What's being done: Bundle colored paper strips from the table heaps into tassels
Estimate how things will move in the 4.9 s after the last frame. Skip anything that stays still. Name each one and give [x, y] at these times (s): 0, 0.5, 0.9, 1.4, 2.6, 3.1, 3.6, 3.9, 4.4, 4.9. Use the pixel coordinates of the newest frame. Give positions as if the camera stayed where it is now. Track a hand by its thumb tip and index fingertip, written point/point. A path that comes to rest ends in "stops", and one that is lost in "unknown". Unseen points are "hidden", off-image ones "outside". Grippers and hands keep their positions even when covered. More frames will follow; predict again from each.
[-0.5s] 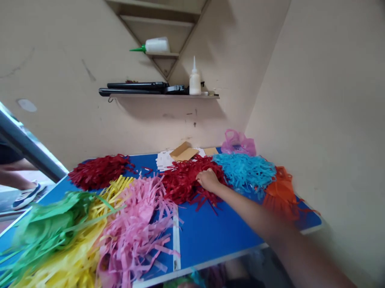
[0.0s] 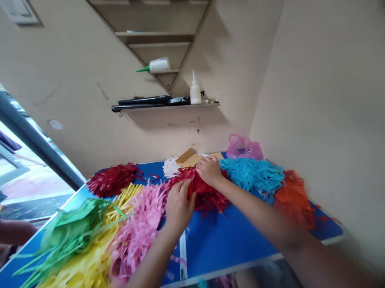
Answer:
red fringed paper sheet: [196, 184] [189, 184] [150, 195] [219, 235] [219, 246] [213, 247] [213, 243] [215, 245] [215, 246] [213, 249]
left hand: [193, 194]/[191, 182] [177, 167]/[181, 163] [152, 216]/[156, 201] [203, 257]/[215, 246] [214, 265]/[223, 246] [203, 255]/[208, 252] [198, 232]/[195, 220] [208, 238]/[208, 244] [210, 247]/[208, 245] [206, 244]/[203, 251]
right hand: [198, 167]/[198, 169] [195, 195]/[195, 181] [181, 241]/[179, 239] [242, 216]/[238, 213] [231, 256]/[219, 253] [229, 249]/[224, 244] [221, 241]/[222, 243] [222, 237]/[225, 241] [223, 243]/[224, 241] [224, 243]/[226, 245]

